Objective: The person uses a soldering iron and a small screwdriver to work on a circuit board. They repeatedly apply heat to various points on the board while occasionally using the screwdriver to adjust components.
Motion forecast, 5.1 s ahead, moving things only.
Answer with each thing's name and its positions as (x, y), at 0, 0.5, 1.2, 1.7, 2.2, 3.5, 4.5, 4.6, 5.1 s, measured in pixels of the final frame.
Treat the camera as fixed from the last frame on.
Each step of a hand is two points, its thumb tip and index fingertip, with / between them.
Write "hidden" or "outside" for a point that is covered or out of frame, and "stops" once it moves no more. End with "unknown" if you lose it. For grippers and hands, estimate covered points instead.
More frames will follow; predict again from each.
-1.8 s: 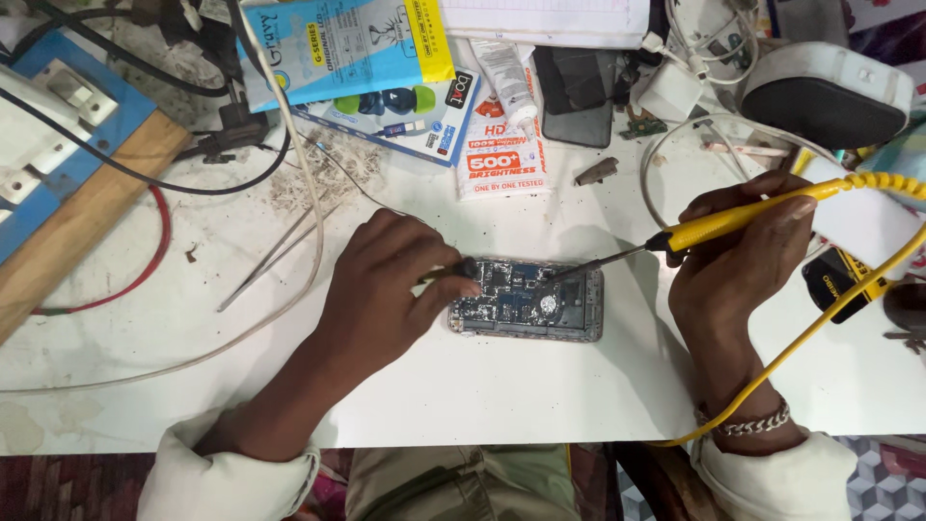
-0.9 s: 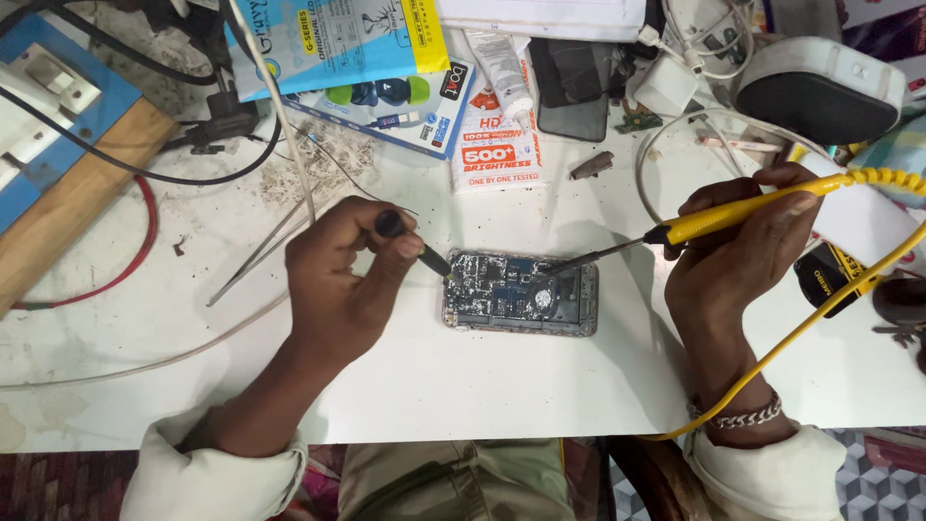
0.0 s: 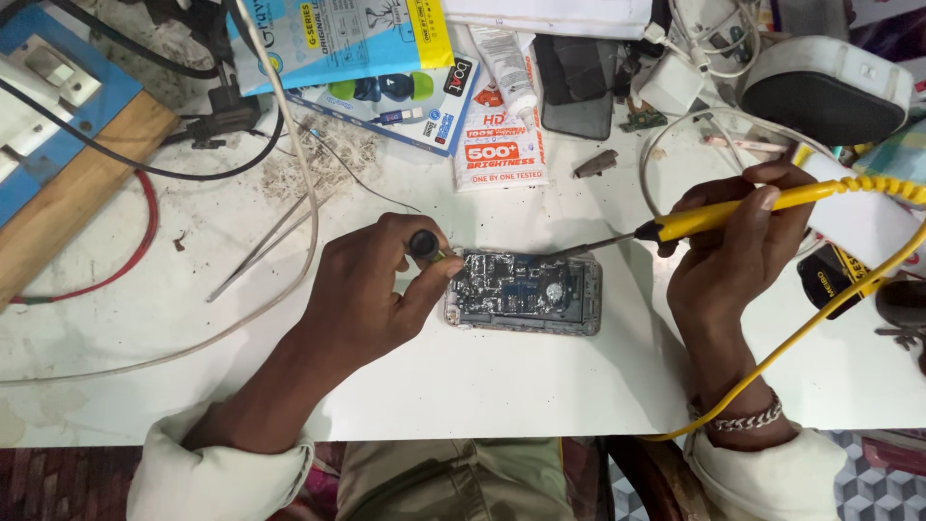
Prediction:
yellow soldering iron: (697, 221) (710, 228) (710, 225) (707, 222) (708, 223) (718, 227) stops
small black and green screwdriver: (435, 255) (437, 256) (432, 259) (436, 254) (436, 255) (402, 238) stops
left hand: (459, 266)/(435, 238) (459, 269)/(434, 244) (456, 270)/(433, 252) (460, 271)/(439, 238) (460, 272)/(441, 233) (416, 232)/(398, 196) (424, 240)/(406, 217) (424, 241)/(406, 218) (415, 233)/(400, 218)
right hand: (774, 192)/(754, 180) (806, 204)/(773, 186) (807, 207)/(771, 188) (807, 204)/(770, 183) (806, 205)/(771, 186) (815, 211)/(782, 192) (823, 211)/(784, 195) (822, 210)/(783, 194) (812, 205)/(772, 199)

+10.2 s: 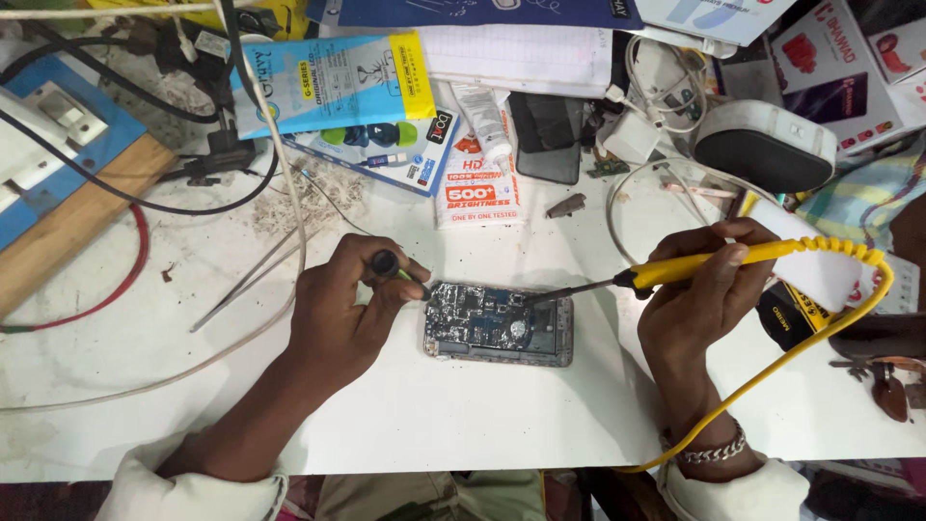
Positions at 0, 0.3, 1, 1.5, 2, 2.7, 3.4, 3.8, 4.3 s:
yellow soldering iron: (666, 272) (665, 272) (660, 264) (657, 256) (646, 253) (652, 257) stops
left hand: (409, 275)/(396, 257) (410, 276)/(399, 261) (424, 284)/(406, 268) (415, 274)/(403, 256) (419, 274)/(400, 254) (426, 282)/(401, 257) stops
right hand: (746, 243)/(720, 235) (739, 247)/(717, 235) (729, 233)/(709, 229) (718, 219)/(699, 222) (687, 214)/(694, 213) (687, 226)/(709, 221) (694, 222)/(705, 219) stops

